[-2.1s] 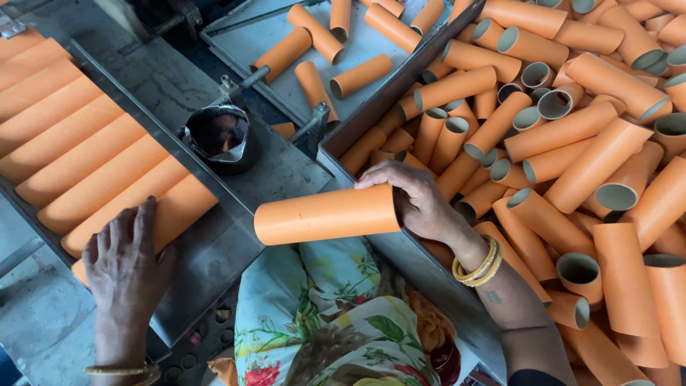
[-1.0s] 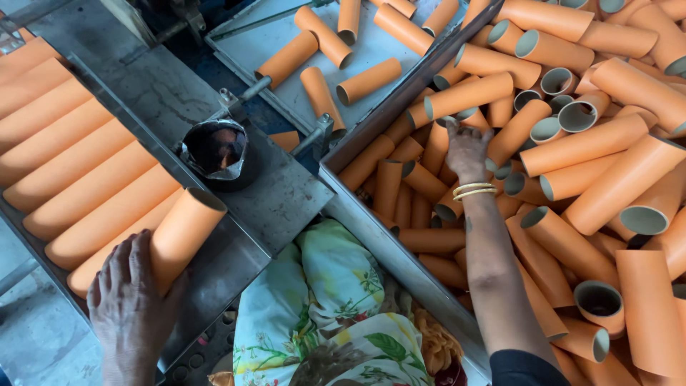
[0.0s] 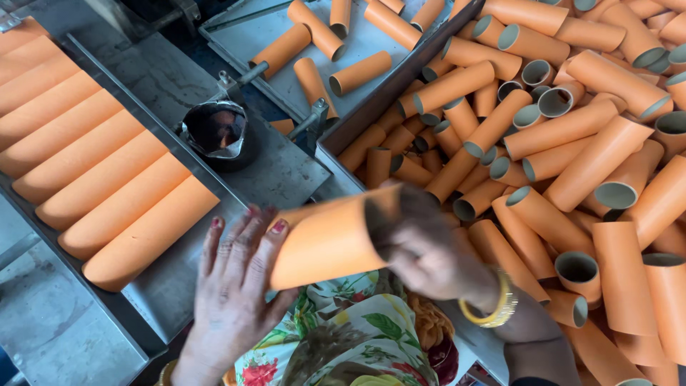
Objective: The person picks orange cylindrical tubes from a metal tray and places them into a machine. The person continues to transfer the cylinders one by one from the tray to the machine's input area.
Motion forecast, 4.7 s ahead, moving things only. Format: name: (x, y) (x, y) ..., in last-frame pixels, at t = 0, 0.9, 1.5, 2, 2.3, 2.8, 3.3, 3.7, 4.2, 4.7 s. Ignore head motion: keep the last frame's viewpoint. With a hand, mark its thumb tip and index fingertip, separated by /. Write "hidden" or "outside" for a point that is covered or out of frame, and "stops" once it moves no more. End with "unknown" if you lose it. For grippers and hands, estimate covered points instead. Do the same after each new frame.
orange cardboard tube: (325, 244) (133, 220) (133, 220) (133, 220) (133, 220) (133, 220) (133, 220) (133, 220) hidden hidden
orange cardboard tube: (348, 200) (299, 256) (191, 222) (187, 225) (125, 181) stops
orange cardboard tube: hidden hidden hidden (390, 177) (409, 128) (332, 263) (185, 233) (150, 203) stops
orange cardboard tube: hidden hidden hidden hidden (440, 158) (395, 201) (420, 144) (313, 199) (196, 204) (211, 201)
left hand: (296, 284)/(276, 224) (297, 307)/(271, 229) (193, 257)/(153, 215) (194, 258)/(158, 220) (230, 260)/(202, 215) (297, 277)/(276, 221) (182, 268)/(143, 220) (301, 262)/(263, 199) (188, 265)/(150, 222) (208, 264)/(166, 224)
right hand: (378, 246)/(382, 244) (325, 272)/(308, 258) (388, 181)/(383, 149) (417, 181)/(400, 163) (464, 142)/(463, 130) (421, 230)/(436, 219) (463, 142)/(471, 141) (355, 210)/(351, 199) (398, 147)/(404, 120) (372, 146)/(385, 123)

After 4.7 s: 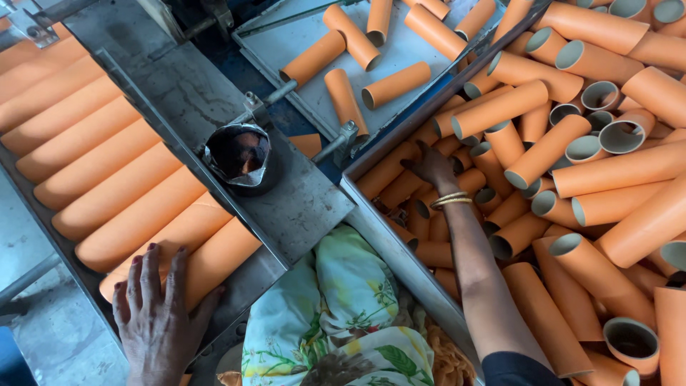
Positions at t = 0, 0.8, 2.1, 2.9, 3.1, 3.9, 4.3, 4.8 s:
orange cardboard tube: (218, 259) (111, 351) stops
orange cardboard tube: hidden (454, 168) (131, 356) stops
orange cardboard tube: hidden hidden (488, 198) (206, 264) (198, 256) (159, 301) stops
orange cardboard tube: hidden hidden hidden hidden hidden outside (197, 273) (177, 298)
orange cardboard tube: hidden hidden hidden hidden hidden outside (467, 217) (471, 227)
left hand: (220, 290)/(180, 249) (247, 302)/(206, 255) (235, 303)/(200, 251) (202, 288)/(174, 251) (198, 282)/(167, 253) (332, 350)/(305, 278) (200, 290)/(167, 242) (238, 296)/(201, 243)
right hand: (401, 163)/(418, 139) (468, 160)/(459, 148) (502, 215)/(519, 211) (535, 237)/(541, 230) (539, 248)/(546, 235) outside/(395, 358) (546, 165)/(553, 168) (549, 178)/(556, 179)

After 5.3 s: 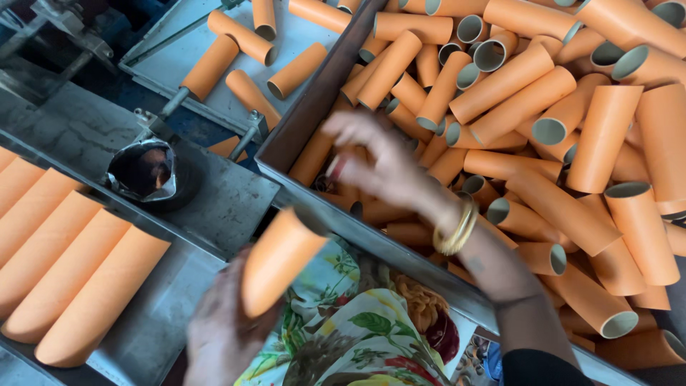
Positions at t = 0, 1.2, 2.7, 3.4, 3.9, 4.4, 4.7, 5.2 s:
orange cardboard tube: (282, 261) (60, 268) (60, 268) (60, 268) hidden hidden hidden hidden
orange cardboard tube: hidden (260, 322) (42, 297) stops
orange cardboard tube: hidden (269, 276) (158, 280) (63, 308) stops
orange cardboard tube: hidden hidden hidden (239, 317) (118, 291) (114, 294) (118, 292) (57, 318)
orange cardboard tube: hidden hidden hidden hidden (452, 199) (452, 202) (455, 200) (405, 163)
orange cardboard tube: hidden hidden hidden hidden hidden (476, 236) (480, 238) (401, 242)
left hand: (281, 298)/(246, 242) (255, 327)/(196, 291) (167, 316)/(125, 282) (273, 323)/(261, 267) (145, 311)/(96, 284) (153, 312)/(105, 284) (152, 312)/(103, 283) (228, 315)/(180, 279)
right hand: (345, 167)/(343, 140) (316, 298)/(323, 300) (469, 165)/(470, 151) (337, 270)/(311, 256) (425, 203)/(428, 197) (463, 194)/(465, 174) (471, 195)/(473, 179) (460, 205)/(462, 205)

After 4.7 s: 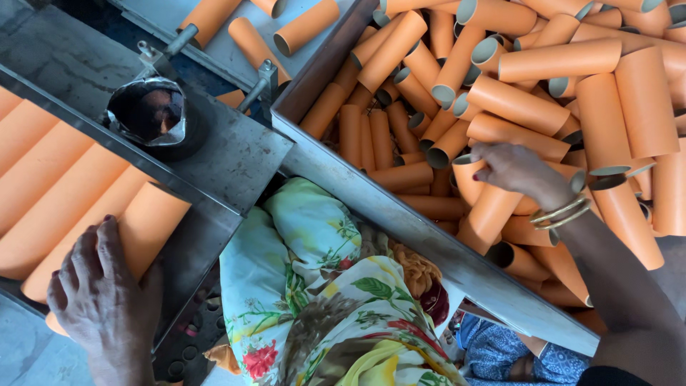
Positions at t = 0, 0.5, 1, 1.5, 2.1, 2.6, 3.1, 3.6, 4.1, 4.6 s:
orange cardboard tube: (469, 178) (459, 122) (228, 258) (182, 245) (148, 222) (148, 222) (148, 222) (148, 222) (148, 222) hidden
orange cardboard tube: (490, 217) (456, 197) (342, 258) (354, 236) (184, 252) (164, 239) (125, 240) stops
orange cardboard tube: hidden hidden hidden hidden hidden (607, 134) (514, 147) (323, 274) (155, 248) (126, 232)
orange cardboard tube: hidden hidden hidden hidden hidden hidden (627, 136) (627, 136) (585, 117) (544, 128)
left hand: (156, 266)/(107, 230) (245, 270)/(201, 228) (215, 283)/(178, 234) (232, 284)/(183, 240) (194, 285)/(140, 237) (164, 274)/(131, 240) (221, 266)/(179, 227) (314, 289)/(286, 220) (195, 273)/(113, 222) (182, 256)/(134, 217)
right hand: (479, 178)/(482, 162) (496, 174)/(499, 173) (360, 249)/(357, 248) (365, 241)/(362, 242) (526, 162)/(568, 128) (548, 171)/(556, 147) (526, 145)/(516, 127) (349, 298)/(333, 304) (554, 129)/(617, 89) (502, 143)/(571, 114)

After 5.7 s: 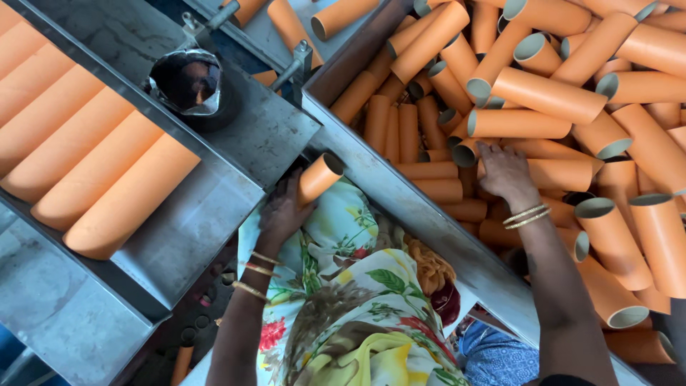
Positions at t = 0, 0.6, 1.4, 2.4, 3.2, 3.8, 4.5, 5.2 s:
orange cardboard tube: (318, 179) (161, 192) (137, 184) (93, 148) (93, 148) (93, 148) (93, 148) hidden
orange cardboard tube: (539, 174) (537, 119) (277, 205) (156, 181) (152, 182) (94, 174) stops
orange cardboard tube: hidden hidden hidden hidden (581, 199) (338, 199) (138, 174) (52, 144)
orange cardboard tube: hidden hidden hidden hidden hidden (424, 144) (386, 198) (211, 192)
left hand: (315, 206)/(296, 165) (165, 239)/(107, 190) (146, 209)/(89, 180) (163, 221)/(110, 191) (158, 219)/(105, 188) (292, 239)/(259, 193) (147, 223)/(104, 189) (218, 235)/(170, 171)
right hand: (485, 180)/(478, 144) (539, 123)/(587, 74) (312, 179)/(301, 142) (419, 94)/(424, 73) (534, 106)/(572, 105) (387, 243)/(406, 167) (417, 197)/(422, 170) (466, 149)/(479, 124)

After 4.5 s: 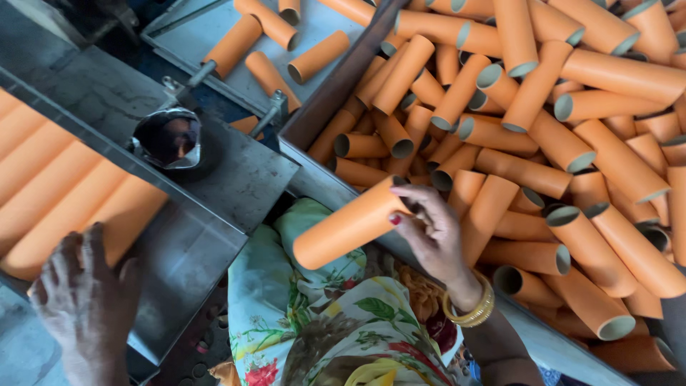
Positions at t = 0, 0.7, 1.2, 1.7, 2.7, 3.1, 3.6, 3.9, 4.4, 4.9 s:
orange cardboard tube: (123, 220) (36, 203) (36, 203) (36, 203) (36, 203) (36, 203) hidden hidden hidden hidden
orange cardboard tube: (352, 223) (187, 233) (154, 224) (23, 198) stops
orange cardboard tube: (463, 199) (463, 201) (463, 202) (367, 210) (92, 242) stops
orange cardboard tube: (486, 218) (486, 218) (480, 224) (383, 255) (285, 283) (173, 254) (145, 245) (146, 239) (81, 241) (81, 241)
orange cardboard tube: hidden hidden hidden hidden hidden hidden (385, 143) (378, 149) (341, 202) (134, 250)
orange cardboard tube: hidden hidden hidden hidden hidden hidden hidden (407, 135) (391, 156) (384, 159)
left hand: (136, 264)/(92, 236) (204, 271)/(152, 215) (158, 262)/(120, 236) (283, 302)/(240, 240) (261, 320)/(218, 248) (191, 286)/(143, 233) (156, 274)/(111, 236) (156, 269)/(111, 232) (293, 277)/(273, 229) (151, 272)/(102, 229)
right hand: (391, 216)/(393, 191) (435, 166)/(445, 142) (471, 186)/(485, 178) (413, 252)/(439, 229) (304, 291)/(303, 263) (354, 165)/(354, 134) (410, 147)/(412, 120) (404, 161)/(393, 143) (403, 206)/(401, 194) (417, 185)/(423, 175)

